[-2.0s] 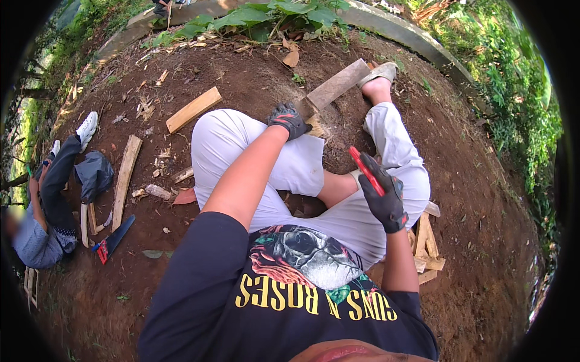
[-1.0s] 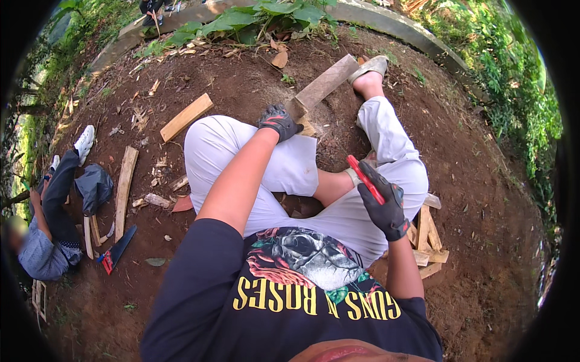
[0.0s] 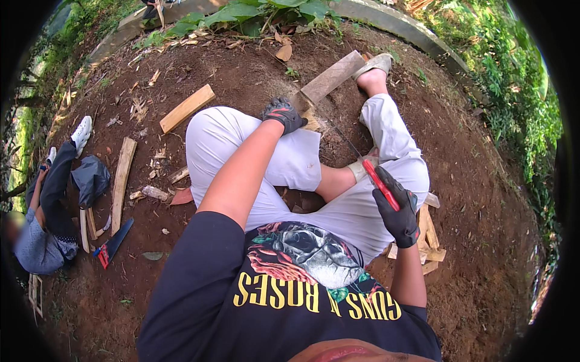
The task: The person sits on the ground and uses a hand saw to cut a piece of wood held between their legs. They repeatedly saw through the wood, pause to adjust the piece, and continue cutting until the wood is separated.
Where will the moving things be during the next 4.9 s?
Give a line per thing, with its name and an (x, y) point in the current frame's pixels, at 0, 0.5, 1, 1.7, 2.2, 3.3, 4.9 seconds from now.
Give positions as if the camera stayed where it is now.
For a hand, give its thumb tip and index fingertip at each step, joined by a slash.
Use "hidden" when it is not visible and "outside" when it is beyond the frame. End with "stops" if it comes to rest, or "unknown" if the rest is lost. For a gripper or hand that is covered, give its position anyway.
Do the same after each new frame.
hand saw with red handle and blue blade: (361, 158) (288, 75) (357, 156) (325, 114) (311, 99) (284, 80) (413, 164)
short light orange wood piece: (188, 108) (188, 108) (188, 108) (188, 108) (188, 108) (188, 108) (193, 93)
left hand: (306, 122)/(282, 100) (304, 123)/(287, 100) (305, 121)/(280, 97) (305, 118)/(282, 97) (307, 123)/(283, 99) (306, 121)/(286, 99) (179, 113)/(166, 108)
right hand: (375, 192)/(376, 169) (298, 99)/(298, 79) (373, 190)/(374, 166) (340, 142)/(339, 119) (328, 127)/(325, 106) (301, 103)/(299, 83) (425, 202)/(425, 186)

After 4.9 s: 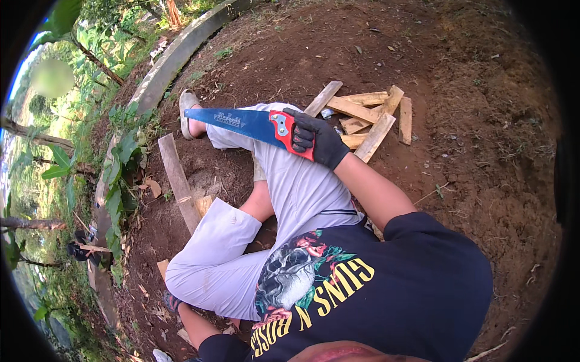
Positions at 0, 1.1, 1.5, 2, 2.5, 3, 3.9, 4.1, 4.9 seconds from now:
hand saw with red handle and blue blade: (254, 125) (259, 121) (252, 125) (238, 137) (238, 139) (190, 195) (209, 192) (169, 205) (185, 204)
long grey-brown wooden plank: (179, 184) (179, 184) (179, 184) (179, 184) (174, 190) (172, 180) (177, 179) (176, 172) (177, 180)
short light orange wood piece: (164, 270) (405, 138) stops
left hand: (175, 288)/(168, 295) (215, 192)/(205, 181) (168, 235)/(159, 233) (184, 207)/(164, 224) (229, 186)/(196, 182) (202, 199)/(181, 211) (204, 198)/(187, 210) (202, 197)/(189, 202) (205, 197)/(185, 207)
right hand: (299, 118)/(284, 113) (289, 123)/(276, 114) (299, 112)/(289, 113) (288, 119)/(270, 115) (290, 122)/(272, 117) (221, 185)/(203, 175) (235, 191)/(218, 184) (188, 204)/(175, 197) (205, 201)/(191, 192)

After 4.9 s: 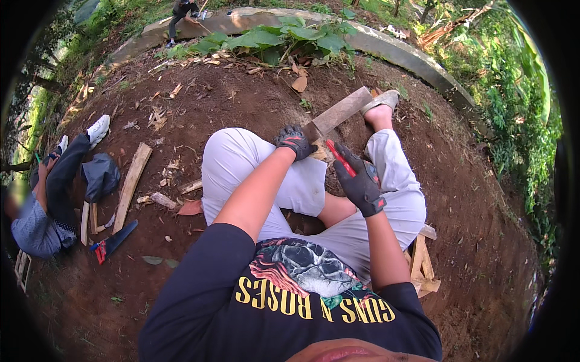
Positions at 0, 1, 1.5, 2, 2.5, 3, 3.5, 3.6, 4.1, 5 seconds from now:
hand saw with red handle and blue blade: (327, 141) (330, 142) (340, 167) (321, 131) (354, 183) (310, 109) (356, 187) (361, 192) (303, 104) (306, 111)
long grey-brown wooden plank: (333, 117) (337, 115) (332, 112) (337, 115) (335, 114) (343, 111) (334, 114) (337, 115) (340, 108) (336, 112)
left hand: (317, 147)/(296, 125) (317, 148)/(296, 127) (314, 143)/(296, 124) (316, 148)/(298, 127) (315, 145)/(296, 125) (317, 143)/(308, 127) (314, 144)/(294, 124) (316, 146)/(295, 126) (312, 145)/(302, 127) (312, 143)/(301, 129)
right hand: (338, 165)/(340, 145) (340, 167)/(341, 148) (352, 197)/(354, 176) (328, 155)/(327, 136) (360, 212)/(363, 191) (316, 130)/(316, 113) (363, 218)/(367, 195) (369, 223)/(372, 200) (307, 125)/(307, 108) (315, 134)/(317, 117)

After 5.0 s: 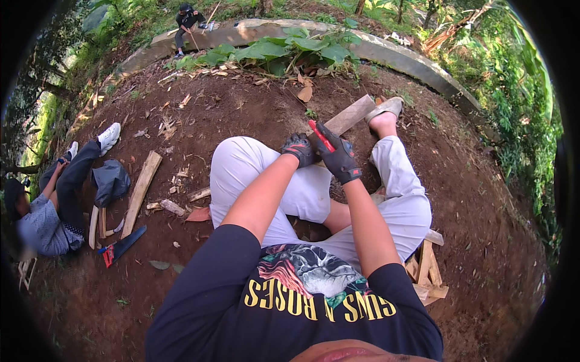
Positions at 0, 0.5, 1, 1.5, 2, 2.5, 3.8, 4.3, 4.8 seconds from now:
hand saw with red handle and blue blade: (311, 122) (367, 200) (311, 118) (360, 194) (312, 122) (352, 175) (312, 121) (366, 202) (323, 131)
right hand: (320, 143)/(321, 127) (373, 230)/(377, 209) (314, 138)/(315, 121) (368, 221)/(370, 199) (321, 146)/(322, 128) (362, 203)/(361, 181) (319, 144)/(320, 126) (376, 228)/(378, 205) (332, 156)/(333, 138)

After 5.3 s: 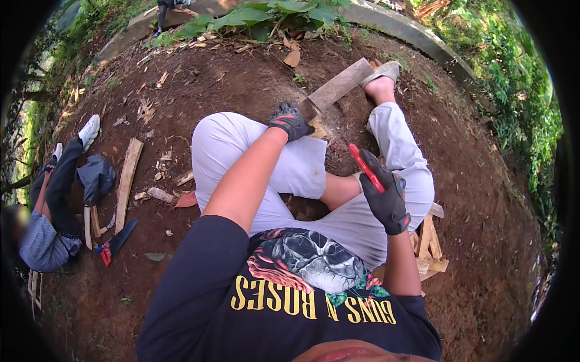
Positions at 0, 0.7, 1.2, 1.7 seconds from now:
hand saw with red handle and blue blade: (349, 145) (359, 157) (297, 79) (290, 75)
long grey-brown wooden plank: (332, 91) (334, 90) (343, 85) (340, 85)
left hand: (312, 129)/(291, 103) (315, 127)/(294, 103) (315, 128)/(303, 104) (313, 129)/(306, 106)
right hand: (361, 176)/(359, 151) (367, 190)/(370, 167) (304, 100)/(307, 82) (294, 99)/(296, 78)

